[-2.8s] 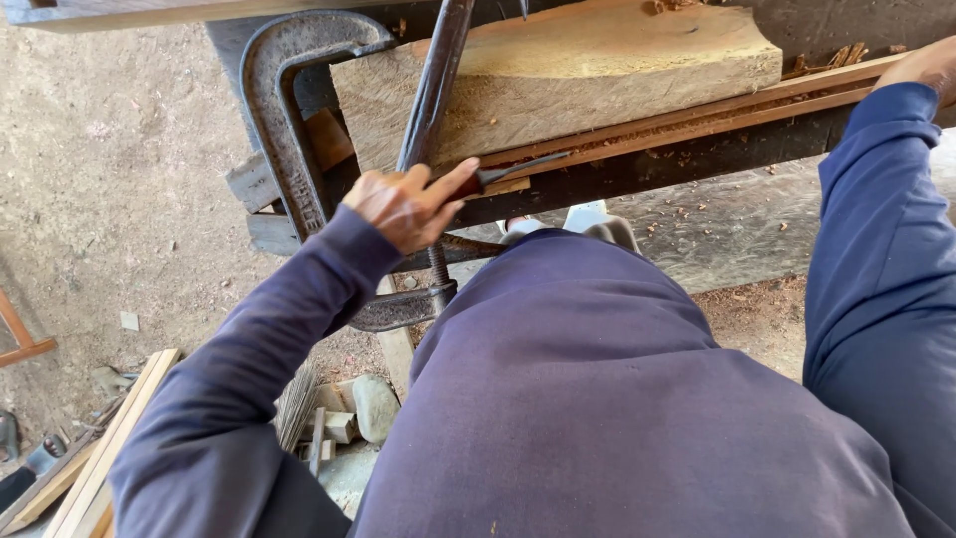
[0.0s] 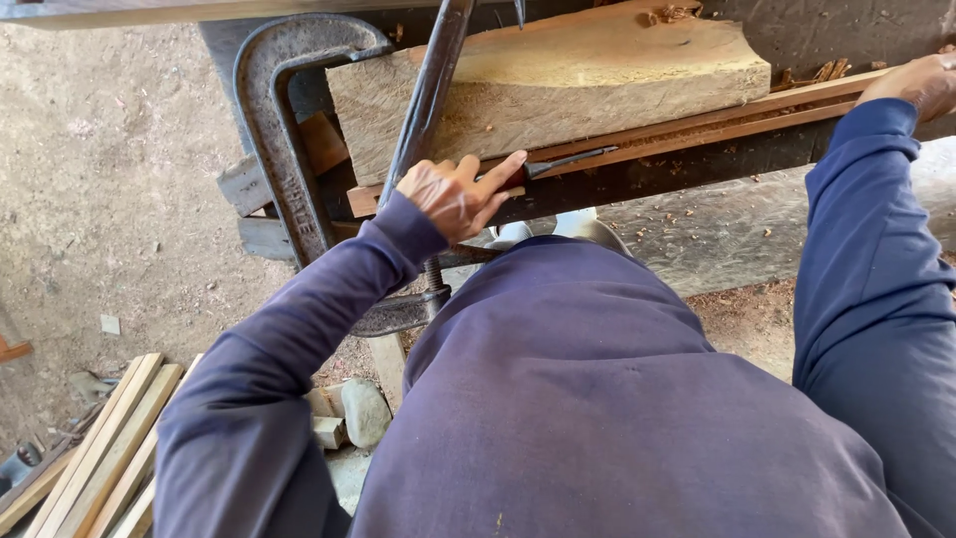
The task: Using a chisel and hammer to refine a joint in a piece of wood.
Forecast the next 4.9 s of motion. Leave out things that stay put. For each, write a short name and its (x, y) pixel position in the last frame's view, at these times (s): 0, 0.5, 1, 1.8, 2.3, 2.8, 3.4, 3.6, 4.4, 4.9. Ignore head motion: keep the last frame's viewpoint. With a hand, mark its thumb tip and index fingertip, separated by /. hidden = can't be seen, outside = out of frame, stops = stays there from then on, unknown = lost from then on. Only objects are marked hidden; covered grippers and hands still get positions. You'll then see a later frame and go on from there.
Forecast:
narrow chisel with red-brown handle: (530, 170) (516, 181) (492, 193) (519, 161) (492, 165) (449, 196) (437, 200) (438, 204) (438, 211) (448, 213)
left hand: (501, 198)/(522, 150) (487, 210)/(502, 162) (470, 229)/(475, 178) (487, 173)/(476, 125) (467, 170)/(449, 123) (451, 207)/(431, 164) (423, 207)/(408, 185) (418, 205)/(406, 189) (409, 204)/(406, 198) (449, 228)/(431, 208)
right hand: (927, 61)/(947, 71) outside (954, 45)/outside (913, 40)/outside (479, 198)/(458, 102) (447, 212)/(438, 190) (435, 210)/(428, 193) (435, 217)/(428, 195) (432, 234)/(423, 203) (447, 240)/(431, 199)

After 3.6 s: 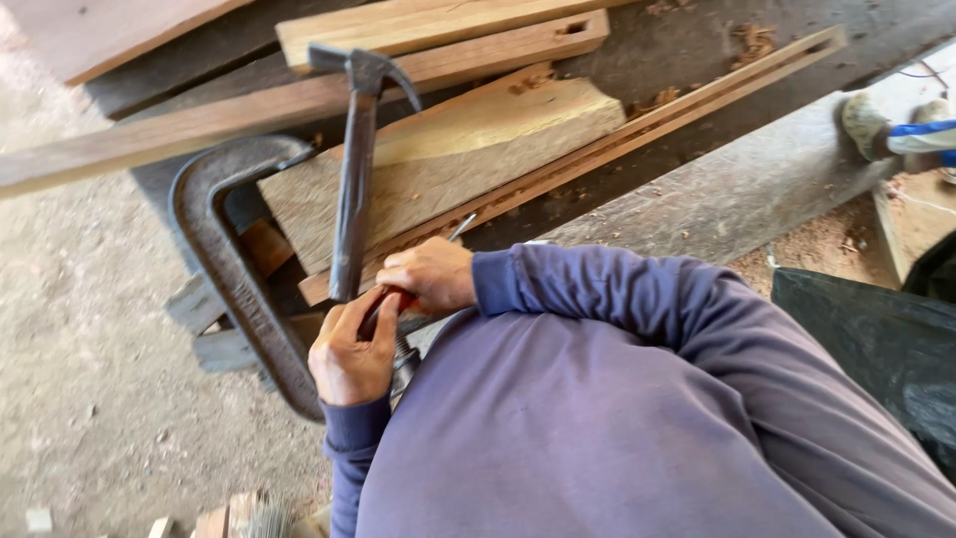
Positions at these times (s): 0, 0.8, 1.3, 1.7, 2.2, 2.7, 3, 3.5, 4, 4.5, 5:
narrow chisel with red-brown handle: (403, 293) (404, 299) (413, 298) (422, 277) (470, 247) (476, 237) (464, 250) (482, 240) (519, 221) (543, 210) (606, 180)
left hand: (388, 297)/(374, 286) (378, 298)/(374, 294) (418, 311)/(397, 298) (406, 301)/(407, 274) (452, 280)/(451, 249) (464, 266)/(465, 233) (446, 281)/(444, 253) (461, 272)/(461, 242) (501, 254)/(504, 222) (531, 241)/(533, 207) (601, 199)/(597, 171)
right hand: (402, 306)/(391, 287) (402, 321)/(388, 295) (417, 323)/(395, 290) unknown

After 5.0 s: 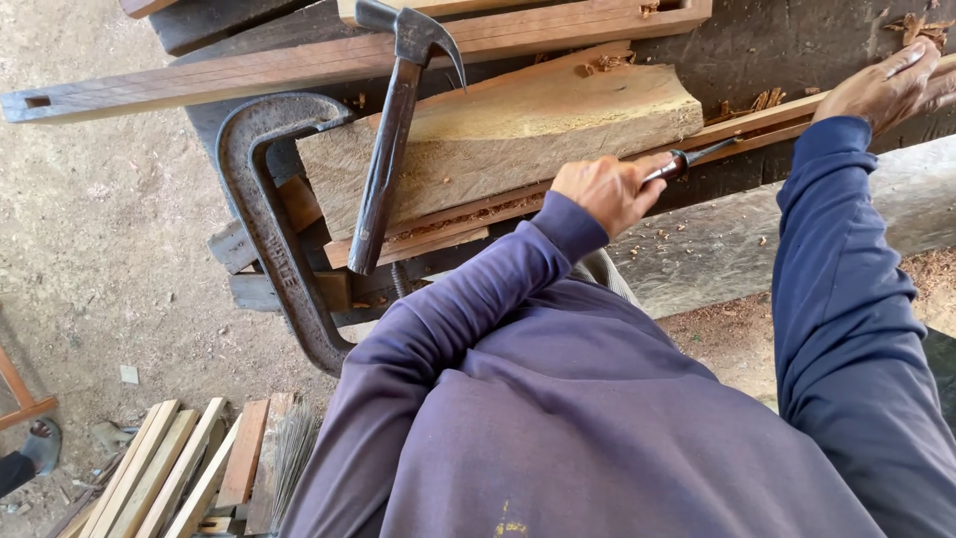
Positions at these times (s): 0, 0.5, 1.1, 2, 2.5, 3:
narrow chisel with red-brown handle: (671, 164) (620, 169) (674, 161) (677, 155) (534, 186) (346, 260)
left hand: (660, 187)/(663, 152) (597, 187)/(604, 160) (666, 179)/(671, 152) (664, 178)/(674, 153) (501, 228)/(502, 194) (352, 307)/(345, 289)
right hand: (925, 45)/(945, 32) (920, 45)/(933, 33) (911, 43)/(931, 31) (912, 47)/(910, 36) (926, 41)/(932, 26) outside

